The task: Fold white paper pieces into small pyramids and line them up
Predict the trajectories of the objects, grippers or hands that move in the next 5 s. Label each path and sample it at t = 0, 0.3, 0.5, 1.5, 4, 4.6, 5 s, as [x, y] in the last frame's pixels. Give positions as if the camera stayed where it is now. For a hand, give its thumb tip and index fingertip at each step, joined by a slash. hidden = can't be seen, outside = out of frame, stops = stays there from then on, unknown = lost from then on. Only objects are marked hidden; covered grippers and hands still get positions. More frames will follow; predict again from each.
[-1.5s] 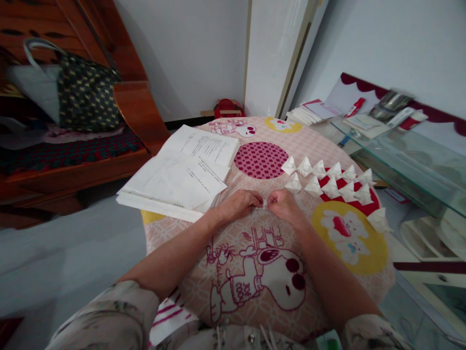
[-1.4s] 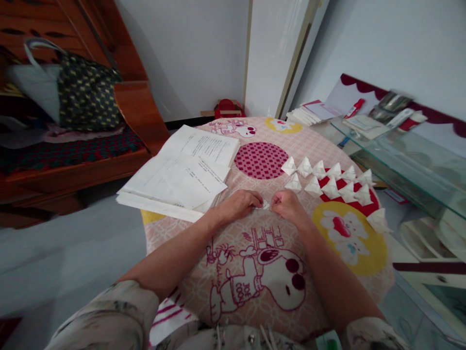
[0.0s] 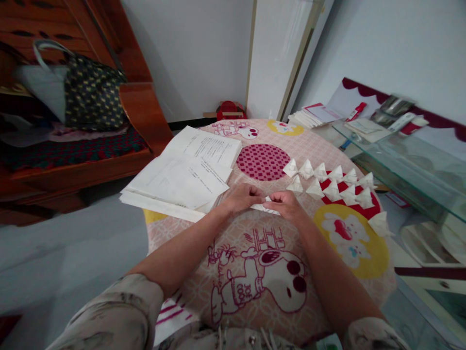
folded white printed paper: [266, 206] [270, 204] [270, 203] [271, 203] [273, 191] [271, 194] [265, 190]
left hand: [264, 200]/[260, 205] [267, 206]/[260, 210] [266, 211]/[261, 212] [258, 205]/[257, 206] [277, 193]/[277, 186] [275, 199]/[277, 188] [263, 190]/[270, 186]
right hand: [263, 205]/[270, 209] [267, 201]/[269, 206] [265, 202]/[268, 207] [272, 202]/[276, 206] [277, 189]/[272, 196] [276, 189]/[272, 195] [271, 191]/[272, 194]

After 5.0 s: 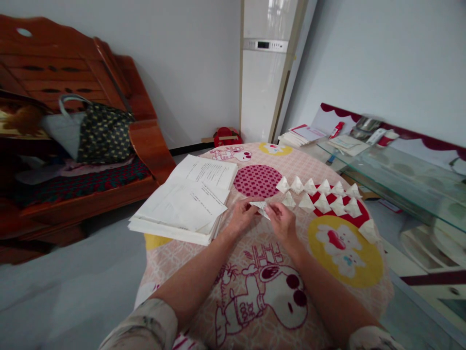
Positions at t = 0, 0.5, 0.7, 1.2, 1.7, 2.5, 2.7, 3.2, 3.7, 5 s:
folded white printed paper: [261, 207] [261, 207] [262, 207] [265, 204] [265, 212] [260, 211] [259, 212] [259, 212] [257, 217] [260, 212]
left hand: [259, 207]/[265, 203] [258, 212]/[268, 203] [259, 212]/[265, 200] [261, 209]/[262, 197] [267, 206]/[264, 202] [264, 206]/[258, 202] [263, 206]/[257, 201] [262, 204]/[259, 203] [263, 204]/[257, 214] [262, 202]/[255, 214]
right hand: [266, 208]/[268, 210] [266, 212]/[261, 207] [270, 211]/[263, 207] [275, 208]/[271, 205] [275, 210]/[268, 210] [269, 206]/[267, 217] [264, 211]/[264, 222] [262, 215]/[266, 226] stops

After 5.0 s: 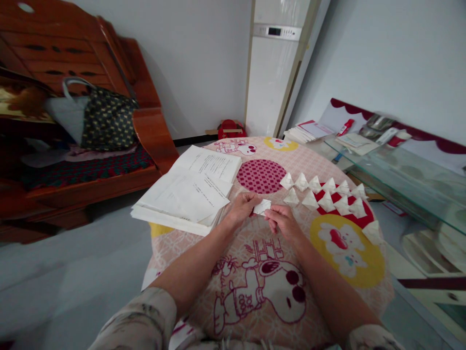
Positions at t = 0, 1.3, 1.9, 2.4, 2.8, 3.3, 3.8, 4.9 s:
folded white printed paper: [262, 207] [263, 206] [262, 219] stops
left hand: [265, 197]/[257, 209] [266, 205]/[264, 197] [259, 216]/[261, 210] [255, 224]/[260, 221] [258, 223]/[260, 227] [253, 218]/[254, 221] [251, 216]/[250, 220] [256, 214]/[253, 213]
right hand: [265, 211]/[266, 220] [264, 212]/[264, 220] [270, 220]/[266, 223] [265, 225]/[264, 228] [266, 223]/[265, 229] [266, 218]/[266, 223] [266, 215]/[269, 220] [267, 215]/[267, 218]

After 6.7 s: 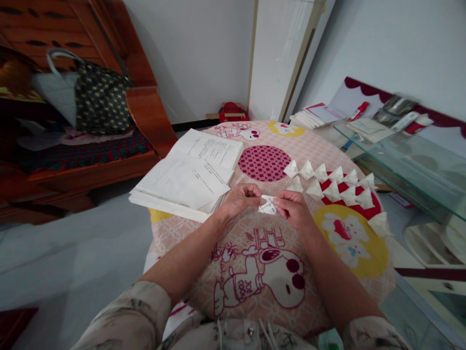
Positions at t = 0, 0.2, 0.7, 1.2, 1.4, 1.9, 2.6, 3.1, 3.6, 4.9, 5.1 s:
left hand: [267, 203]/[259, 201] [268, 201]/[257, 200] [270, 205]/[259, 204] [267, 202]/[262, 206] [267, 210]/[262, 213] [264, 216]/[259, 216] [273, 203]/[263, 210] [272, 204]/[263, 211] [276, 206]/[262, 212] [262, 201]/[262, 198] [257, 201]/[261, 201]
right hand: [273, 199]/[277, 208] [271, 197]/[278, 208] [266, 202]/[271, 212] [272, 196]/[277, 207] [270, 200]/[277, 210] [269, 202]/[275, 212] [272, 196]/[274, 207] [270, 196]/[272, 207] [271, 196]/[273, 207] [270, 199]/[274, 209] [270, 201]/[265, 205]

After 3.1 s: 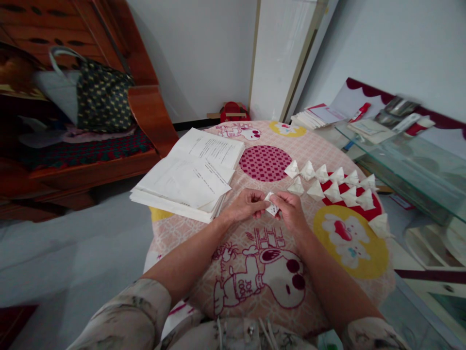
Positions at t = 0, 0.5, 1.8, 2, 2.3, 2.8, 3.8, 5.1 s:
left hand: [273, 204]/[263, 211] [276, 206]/[262, 212] [263, 201]/[263, 198] [258, 201]/[261, 201] [256, 200]/[261, 202] [258, 213]/[262, 215] [256, 211]/[257, 211] [257, 206]/[253, 211]
right hand: [270, 196]/[272, 207] [272, 196]/[273, 207] [270, 200]/[275, 209] [271, 201]/[266, 205] [271, 201]/[265, 205] [269, 213]/[270, 221] [270, 211]/[271, 216] [270, 211]/[271, 217]

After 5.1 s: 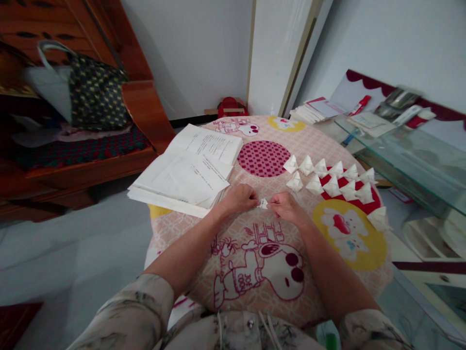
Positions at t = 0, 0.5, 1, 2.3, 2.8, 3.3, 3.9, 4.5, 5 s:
left hand: [256, 201]/[252, 207] [255, 201]/[252, 204] [254, 202]/[253, 204] [254, 202]/[262, 201] [257, 203]/[261, 200] [262, 202]/[260, 207] [263, 209]/[257, 210] [262, 205]/[258, 207] [264, 198]/[262, 202]

